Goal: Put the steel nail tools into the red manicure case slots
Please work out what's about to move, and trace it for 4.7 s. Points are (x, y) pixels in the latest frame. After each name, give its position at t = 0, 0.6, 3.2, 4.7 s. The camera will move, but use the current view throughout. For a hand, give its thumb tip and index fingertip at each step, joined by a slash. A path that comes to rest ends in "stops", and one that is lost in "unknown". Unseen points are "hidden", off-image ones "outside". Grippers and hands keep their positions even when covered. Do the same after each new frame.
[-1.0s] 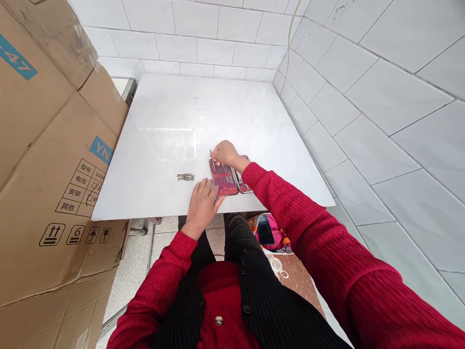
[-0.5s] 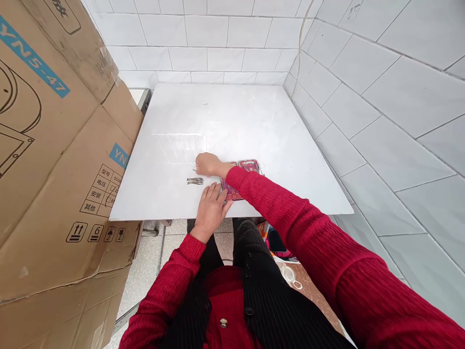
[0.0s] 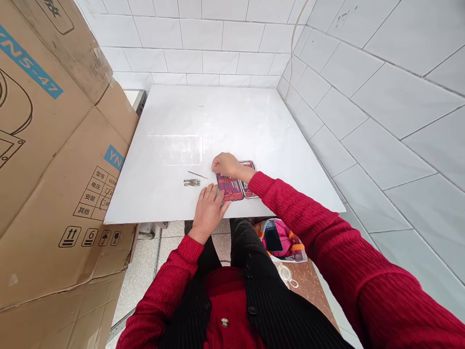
right hand: (214, 168)/(213, 172) (190, 190)/(190, 187) (215, 172)/(215, 171) (229, 168)/(229, 173)

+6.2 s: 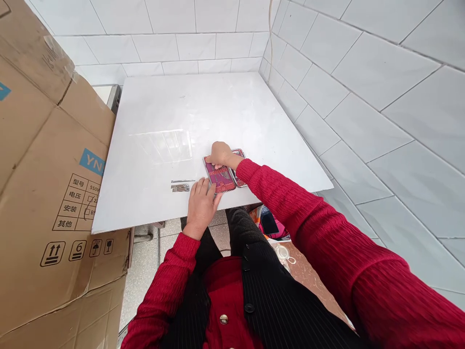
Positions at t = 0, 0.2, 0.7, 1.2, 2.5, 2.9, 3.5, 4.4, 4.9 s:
slim steel cuticle pusher: (211, 163) (210, 159) (184, 159) (186, 178) stops
slim steel nail tool: hidden hidden hidden hidden (210, 165) (211, 167) (183, 164) (187, 177) (187, 177)
right hand: (207, 161)/(210, 165) (208, 158)/(209, 162) (189, 169)/(191, 170) (206, 159)/(207, 165) (211, 163)/(212, 165) (212, 170)/(211, 170) (187, 169)/(188, 171) (217, 168)/(217, 162) (216, 167)/(218, 171)

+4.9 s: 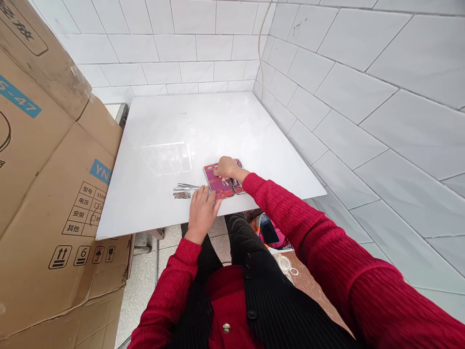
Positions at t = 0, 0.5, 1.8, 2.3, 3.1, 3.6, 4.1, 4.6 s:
flat steel nail tool: (217, 174) (209, 159) (191, 186) stops
steel nail file: hidden hidden hidden (220, 172) (220, 175) (220, 176) (217, 171) (191, 176)
right hand: (216, 175)/(218, 179) (211, 164)/(212, 166) unknown

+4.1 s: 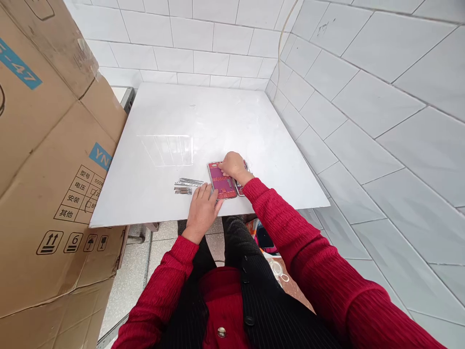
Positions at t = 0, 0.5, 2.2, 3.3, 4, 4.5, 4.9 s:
steel nail file: (222, 169) (194, 171) (191, 179) stops
small steel manicure tool: hidden hidden (224, 172) (184, 177) (190, 181) stops
right hand: (220, 166)/(221, 173) (197, 170)/(196, 169) (224, 174)/(222, 173) (188, 176)/(187, 179) (241, 160)/(241, 158) (245, 162)/(246, 163) (247, 162)/(247, 163)

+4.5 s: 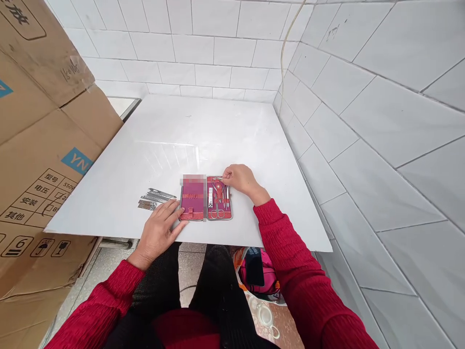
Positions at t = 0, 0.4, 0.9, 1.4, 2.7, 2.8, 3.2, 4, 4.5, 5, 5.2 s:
steel cuticle nippers: (219, 192) (220, 190) (225, 182) (222, 184) (223, 180) (224, 178) (233, 171) (234, 176) stops
steel nail clipper: (211, 197) (211, 197) (211, 197) (211, 197) (211, 197) (211, 197) (211, 197) (211, 197) (210, 196) (210, 197) (214, 206)
left hand: (185, 222)/(186, 210) (186, 221)/(186, 210) (185, 222)/(186, 210) (185, 221)/(187, 209) (185, 221)/(187, 209) (185, 222)/(186, 209) (185, 221)/(187, 209) (186, 221)/(187, 210) (189, 220)/(194, 209) (196, 196)/(199, 190) (195, 196)/(199, 189)
right hand: (225, 181)/(225, 182) (227, 181)/(226, 182) (224, 175)/(226, 173) (226, 181)/(225, 175) (226, 177)/(230, 181) (229, 176)/(229, 181) (243, 165)/(240, 169) (217, 184)/(219, 185) (208, 199)/(213, 198) (213, 202)/(215, 201) (217, 215)/(221, 217)

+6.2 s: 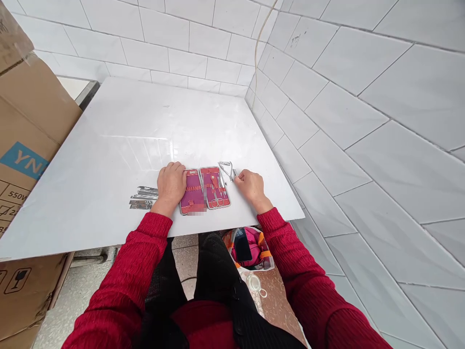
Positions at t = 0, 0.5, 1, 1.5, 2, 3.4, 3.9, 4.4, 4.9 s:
small steel scissors: (216, 195) (216, 195) (218, 193) (234, 202) (237, 188) stops
right hand: (239, 177)/(239, 181) (222, 201)/(220, 203) (226, 201)/(223, 204) (240, 206)/(239, 206) (241, 185)/(239, 188) (222, 174)/(222, 173) (216, 180)/(220, 178) (212, 182)/(217, 177) unknown

